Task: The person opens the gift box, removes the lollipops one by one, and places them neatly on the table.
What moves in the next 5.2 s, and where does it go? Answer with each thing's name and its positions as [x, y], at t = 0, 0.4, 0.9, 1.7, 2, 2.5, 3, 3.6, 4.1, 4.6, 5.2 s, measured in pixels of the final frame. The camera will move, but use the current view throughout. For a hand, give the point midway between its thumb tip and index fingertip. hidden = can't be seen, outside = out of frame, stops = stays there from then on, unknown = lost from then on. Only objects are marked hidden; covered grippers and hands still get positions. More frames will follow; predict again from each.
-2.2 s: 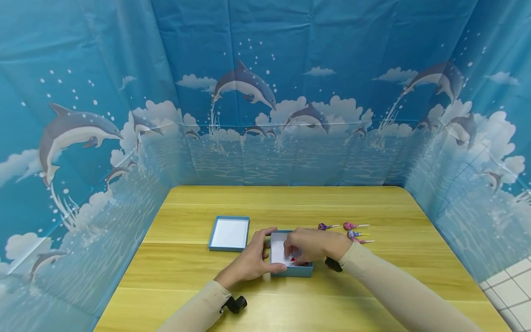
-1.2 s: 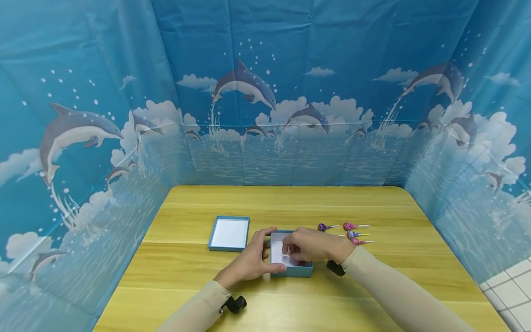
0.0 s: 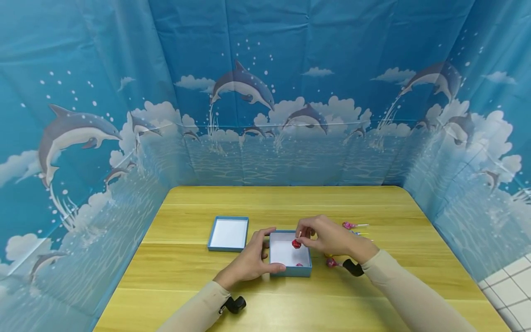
red lollipop: [296, 243] [305, 239] [317, 237] [344, 241] [353, 243] [357, 248] stops
right hand: [306, 241] [315, 237] [331, 236] [359, 240] [367, 242] [372, 247] [374, 252] [376, 250] [375, 248] [372, 244] [362, 241]

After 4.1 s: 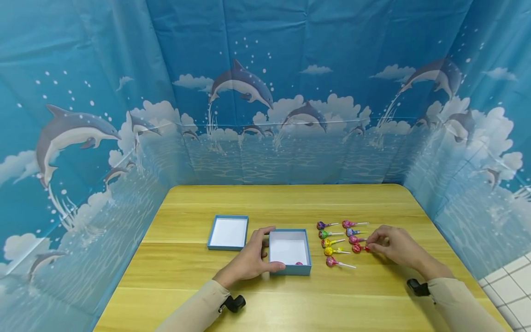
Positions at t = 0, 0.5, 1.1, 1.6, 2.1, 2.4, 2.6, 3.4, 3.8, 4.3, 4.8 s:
pink lollipop: [299, 264] [299, 264] [299, 264] [299, 264] [299, 264] [299, 264] [299, 264] [299, 264] [293, 262] [291, 261] [290, 257]
right hand: [375, 246] [372, 243] [361, 239] [351, 239] [338, 242] [328, 247] [323, 247] [302, 258] stops

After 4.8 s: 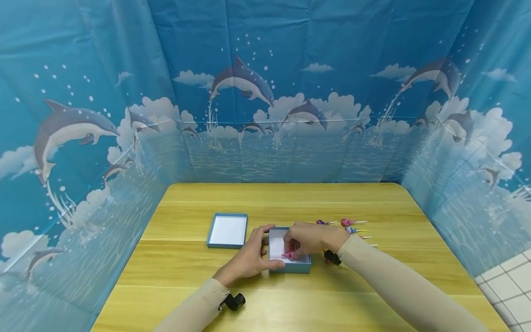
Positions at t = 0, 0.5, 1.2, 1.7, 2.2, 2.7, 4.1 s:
pink lollipop: [290, 255] [289, 246] [289, 238] [292, 235] [296, 231] [307, 225] [355, 243]
right hand: [298, 256] [298, 249] [294, 242] [297, 237] [303, 232] [312, 228] [358, 245]

